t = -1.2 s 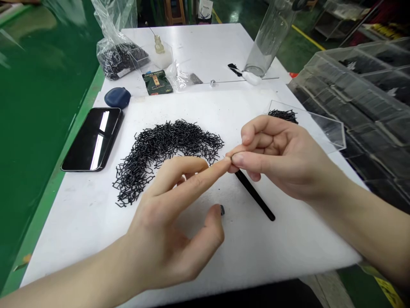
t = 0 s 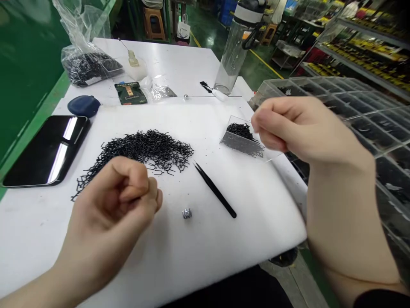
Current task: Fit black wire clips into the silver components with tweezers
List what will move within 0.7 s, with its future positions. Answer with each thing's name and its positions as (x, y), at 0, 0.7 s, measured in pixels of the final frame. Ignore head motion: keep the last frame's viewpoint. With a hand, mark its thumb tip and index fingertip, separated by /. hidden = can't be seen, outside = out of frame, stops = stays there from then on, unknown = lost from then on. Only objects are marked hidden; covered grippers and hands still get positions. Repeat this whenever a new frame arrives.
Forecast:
left hand: (161, 198)/(147, 196) (158, 194)/(112, 206)
right hand: (248, 107)/(268, 128) (205, 149)/(226, 163)

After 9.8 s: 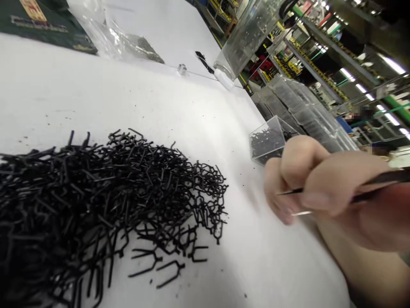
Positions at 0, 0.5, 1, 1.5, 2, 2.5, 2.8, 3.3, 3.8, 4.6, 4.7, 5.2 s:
black tweezers: hidden outside (353, 202) (363, 229) (351, 284) hidden hidden hidden (370, 267) (328, 190) (329, 195) (327, 201)

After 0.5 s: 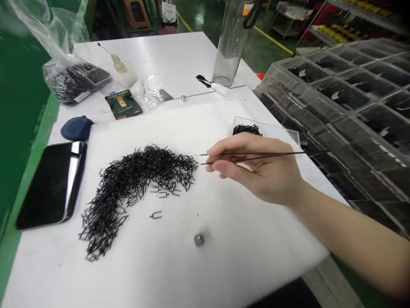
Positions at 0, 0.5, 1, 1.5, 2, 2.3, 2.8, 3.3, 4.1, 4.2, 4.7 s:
black tweezers: (253, 156) (236, 169) (230, 179) (213, 197) (215, 185) (227, 192) (225, 196) (224, 193) (231, 164) (230, 166) (230, 170)
small silver component: (199, 240) (199, 240) hidden hidden hidden (198, 228) (199, 228) (198, 229) (197, 232) stops
right hand: (209, 171)/(208, 168) (200, 190)/(199, 196) (191, 200)/(187, 200) (184, 212)/(176, 212) (194, 200)/(186, 203) (202, 222)/(199, 230) (201, 227)/(197, 235) (204, 223)/(200, 231) (202, 178)/(199, 184) (202, 178)/(198, 187) (203, 181)/(196, 192)

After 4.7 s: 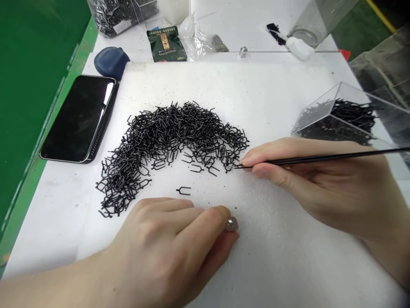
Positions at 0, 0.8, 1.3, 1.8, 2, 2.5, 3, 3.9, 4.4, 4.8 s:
black tweezers: (324, 157) (318, 190) (313, 188) (325, 168) (329, 153) (329, 151) (334, 142) (332, 138) (327, 142) (326, 143)
left hand: (227, 221)/(224, 230) (227, 218)/(215, 231) (230, 220)/(217, 225) (227, 219)/(214, 228) (224, 217)/(214, 228) (214, 222)/(233, 214) (219, 219)/(220, 224) (222, 219)/(219, 222) (219, 219)/(219, 227) (218, 221)/(217, 227)
right hand: (252, 162)/(244, 174) (247, 218)/(243, 231) (249, 214)/(250, 230) (254, 182)/(255, 192) (252, 163)/(252, 171) (250, 163)/(246, 172) (251, 158)/(249, 166) stops

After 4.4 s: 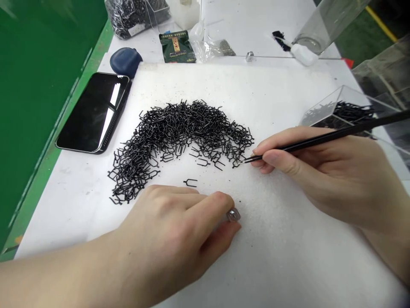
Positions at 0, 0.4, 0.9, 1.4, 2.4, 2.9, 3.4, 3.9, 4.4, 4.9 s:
black tweezers: (330, 137) (329, 138) (326, 139) (325, 141) (323, 173) (315, 182) (309, 182) stops
left hand: (223, 209)/(222, 219) (223, 212)/(220, 219) (224, 210)/(220, 221) (223, 211)/(221, 221) (225, 201)/(218, 210) stops
right hand: (255, 154)/(254, 159) (256, 154)/(254, 158) (255, 154)/(251, 157) (255, 156)/(252, 160) (255, 194)/(257, 201) (251, 209)/(254, 214) (256, 207)/(256, 211) stops

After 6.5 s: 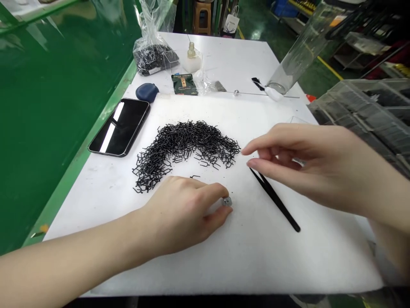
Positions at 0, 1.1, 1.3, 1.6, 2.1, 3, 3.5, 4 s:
small silver component: (226, 201) (231, 204) (233, 200) (247, 197) (240, 206) (233, 194) stops
black wire clip: hidden (253, 157) (256, 151) (264, 150) (260, 181) (254, 195) (250, 195) (249, 193)
left hand: (219, 202)/(220, 200) (225, 209)/(235, 208) (229, 212)/(243, 207) (253, 218)/(263, 199) (257, 223)/(252, 198) (252, 209)/(238, 186) (248, 207)/(235, 184) (265, 202)/(236, 187)
right hand: (248, 160)/(241, 162) (245, 161)/(260, 160) (250, 156)/(259, 153) (260, 154)/(266, 153) (256, 183)/(266, 187) (247, 196)/(273, 192) stops

